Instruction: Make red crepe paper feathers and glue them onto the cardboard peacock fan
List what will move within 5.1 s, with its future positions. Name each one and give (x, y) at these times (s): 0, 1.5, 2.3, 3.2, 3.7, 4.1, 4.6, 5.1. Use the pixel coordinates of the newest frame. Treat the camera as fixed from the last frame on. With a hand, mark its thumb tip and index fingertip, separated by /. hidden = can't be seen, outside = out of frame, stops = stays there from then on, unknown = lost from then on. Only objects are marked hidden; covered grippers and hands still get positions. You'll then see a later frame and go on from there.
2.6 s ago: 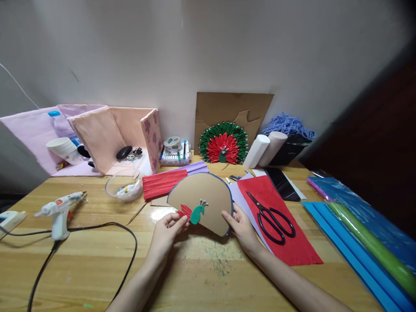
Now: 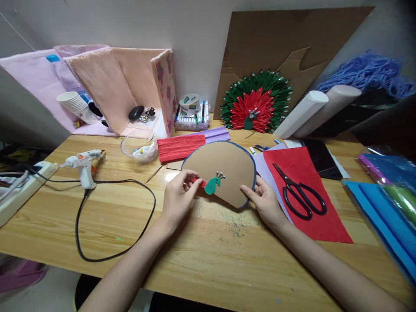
cardboard fan with green peacock body: (221, 171) (220, 169) (223, 169) (223, 170) (225, 171) (244, 166) (237, 169) (237, 169)
small red crepe paper feather: (200, 184) (201, 184) (204, 186) (203, 183) (203, 182) (206, 179) (219, 190) (215, 184)
left hand: (200, 181)/(200, 178) (202, 176)/(200, 184) (200, 183)/(200, 175) (197, 180)/(200, 182) (199, 179)/(198, 177) (201, 178)/(199, 174) (217, 191)/(213, 187) (211, 186)/(207, 181)
right hand: (242, 185)/(241, 174) (244, 184)/(242, 172) (247, 182)/(244, 171) (247, 181)/(244, 169) (249, 181)/(246, 172) (275, 169)/(305, 153) (224, 197)/(224, 195) (220, 187)/(220, 185)

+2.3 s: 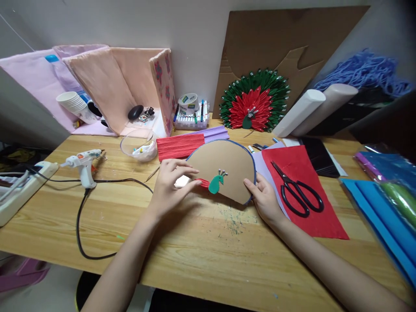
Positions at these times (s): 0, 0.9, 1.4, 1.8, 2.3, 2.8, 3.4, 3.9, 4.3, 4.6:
cardboard fan with green peacock body: (222, 168) (222, 169) (224, 170) (243, 165) (235, 167) stops
small red crepe paper feather: (203, 184) (202, 182) (203, 180) (205, 177) (218, 188) (214, 182) (214, 186) (215, 186) stops
left hand: (199, 182)/(199, 173) (197, 179)/(199, 181) (198, 177)/(197, 175) (200, 176)/(198, 172) (216, 189)/(212, 185) (210, 184)/(206, 179) (213, 189)/(216, 187) (213, 190)/(217, 188) (213, 192)/(215, 191) (214, 193)/(215, 191)
right hand: (245, 180)/(242, 170) (246, 179)/(243, 168) (248, 179)/(244, 171) (273, 167)/(303, 151) (222, 195)/(223, 193) (218, 185)/(219, 183) (216, 189)/(217, 186) (216, 191)/(216, 188) (217, 192)/(216, 191) (218, 193)/(217, 192)

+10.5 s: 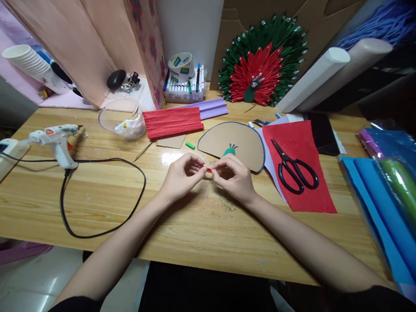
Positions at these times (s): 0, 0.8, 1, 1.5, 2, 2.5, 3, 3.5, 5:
small red crepe paper feather: (209, 171) (206, 168) (207, 166) (206, 166) (207, 166) (208, 165) (205, 165) (205, 168) (183, 148)
left hand: (206, 170)/(204, 166) (204, 166)/(204, 164) (205, 167)/(205, 166) (205, 168)/(205, 165) (206, 168)/(207, 167) (205, 168)/(206, 166) (203, 163)/(199, 159) (203, 164)/(201, 162) (175, 144)/(172, 143)

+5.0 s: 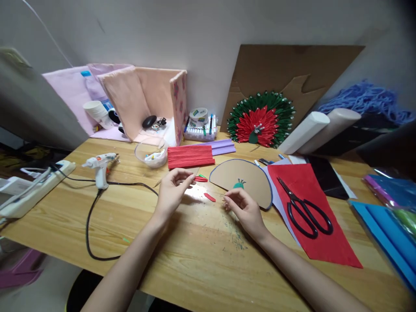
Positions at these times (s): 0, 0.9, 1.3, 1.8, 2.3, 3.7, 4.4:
small red crepe paper feather: (201, 179) (66, 211) (40, 218) (63, 211) (48, 210) (66, 199) (62, 204)
white hot glue gun: (101, 166) (99, 173) (91, 178) (89, 198) (94, 195) (104, 186) (104, 186)
left hand: (196, 176)/(192, 175) (56, 217)/(61, 211) (41, 212)/(56, 209) (67, 199)/(86, 197) (68, 206)/(70, 190) (76, 193)/(74, 188) (71, 198)/(71, 190)
right hand: (226, 198)/(226, 198) (91, 183)/(102, 177) (90, 201)/(97, 208) (93, 223)/(96, 224) (95, 223)/(105, 225) (100, 214)/(116, 216) (99, 216)/(117, 218)

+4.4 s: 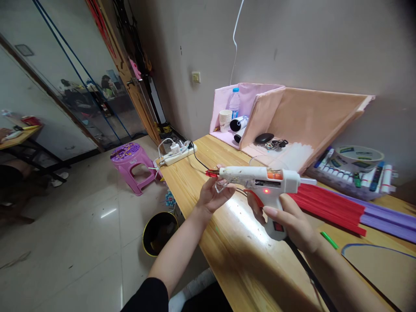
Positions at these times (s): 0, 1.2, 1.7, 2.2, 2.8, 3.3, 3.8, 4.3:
cardboard fan with green peacock body: (387, 277) (387, 277) (387, 277) (387, 277) outside outside outside outside
small red crepe paper feather: (212, 173) (206, 166) (197, 171) (311, 210) (406, 284) (384, 258) (387, 263) (389, 271)
white hot glue gun: (265, 184) (267, 173) (217, 161) (219, 157) stops
left hand: (220, 173)/(218, 167) (204, 168)/(205, 166) (192, 172)/(188, 169) (303, 207)/(298, 195) (406, 278)/(373, 257) (383, 254)/(351, 235) (380, 254)/(357, 239) (381, 259)/(360, 240)
right hand: (259, 205)/(256, 213) (261, 190)/(249, 191) (212, 164)/(213, 166) (267, 207)/(271, 199) outside outside outside outside

